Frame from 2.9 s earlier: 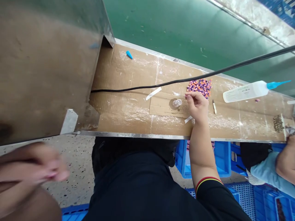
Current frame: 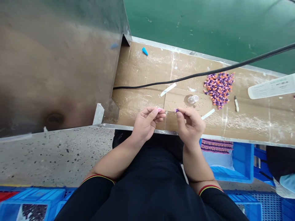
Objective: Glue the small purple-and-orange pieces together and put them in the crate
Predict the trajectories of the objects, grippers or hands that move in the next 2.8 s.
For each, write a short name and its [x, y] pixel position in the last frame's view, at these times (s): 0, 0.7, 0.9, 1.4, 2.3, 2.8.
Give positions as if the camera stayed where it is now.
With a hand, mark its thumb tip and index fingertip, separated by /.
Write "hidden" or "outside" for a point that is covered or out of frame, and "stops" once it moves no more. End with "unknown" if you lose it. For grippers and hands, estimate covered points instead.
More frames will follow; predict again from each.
small pink plastic piece: [160, 110] [165, 114] [166, 113] [166, 113] [166, 116] [167, 116]
small purple-and-orange piece: [177, 110] [170, 116] [174, 117] [172, 116] [169, 117] [169, 117]
left hand: [160, 109]/[159, 111] [165, 115]/[164, 112] [166, 114]/[165, 113] [165, 116]/[164, 114] [166, 117]/[166, 116] [166, 121]/[170, 117]
right hand: [178, 112]/[175, 110] [171, 119]/[171, 115] [173, 120]/[174, 116] [172, 120]/[172, 117] [168, 118]/[168, 117] [170, 119]/[168, 117]

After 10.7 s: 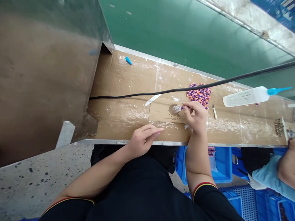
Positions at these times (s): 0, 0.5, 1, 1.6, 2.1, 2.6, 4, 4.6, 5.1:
small pink plastic piece: [159, 133] [157, 131] [154, 127] [153, 128] [152, 126] [150, 125] [147, 120] [147, 121] [148, 123]
small purple-and-orange piece: [182, 108] [181, 107] [190, 106] [195, 107] [183, 109] [181, 121] [153, 124] [151, 124] [150, 124]
left hand: [157, 133]/[164, 130] [157, 131]/[162, 128] [153, 129]/[159, 123] [153, 130]/[157, 122] [152, 129]/[157, 124] [150, 126]/[155, 121] [146, 122]/[148, 123] stops
right hand: [185, 106]/[182, 106] [183, 106]/[180, 104] [192, 105]/[190, 107] [196, 106]/[194, 107] [185, 109]/[183, 109] [182, 122]/[181, 119] [153, 127]/[152, 123] [152, 126]/[151, 124] [151, 126]/[150, 125]

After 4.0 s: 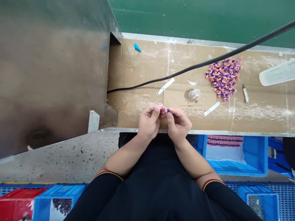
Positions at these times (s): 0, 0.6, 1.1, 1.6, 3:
small pink plastic piece: [160, 107] [161, 108] [162, 110] [166, 109] [166, 113]
left hand: [160, 109]/[162, 110] [160, 109]/[161, 110] [161, 111]/[162, 111] [165, 112]/[167, 111] [164, 117]/[166, 112]

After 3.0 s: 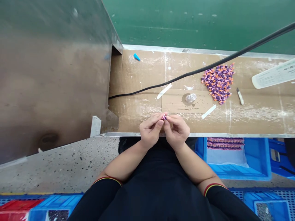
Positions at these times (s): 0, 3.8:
right hand: [166, 120]/[165, 119] [281, 148]/[283, 142]

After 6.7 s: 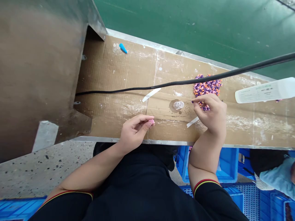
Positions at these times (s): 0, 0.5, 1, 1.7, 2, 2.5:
small pink plastic piece: [153, 122] [152, 120] [149, 120] [142, 121] [133, 124] [132, 132]
small purple-and-orange piece: [193, 102] [185, 105] [183, 115] [144, 130] [134, 138] [135, 135]
left hand: [152, 122]/[154, 120] [151, 122]/[156, 117] [149, 122]/[153, 116] [141, 125]/[144, 120] [129, 126]/[134, 125] [129, 134]/[135, 132]
right hand: [195, 103]/[191, 103] [188, 106]/[185, 108] [183, 115]/[182, 116] [147, 132]/[146, 133] [137, 140]/[134, 142] [138, 138]/[134, 138]

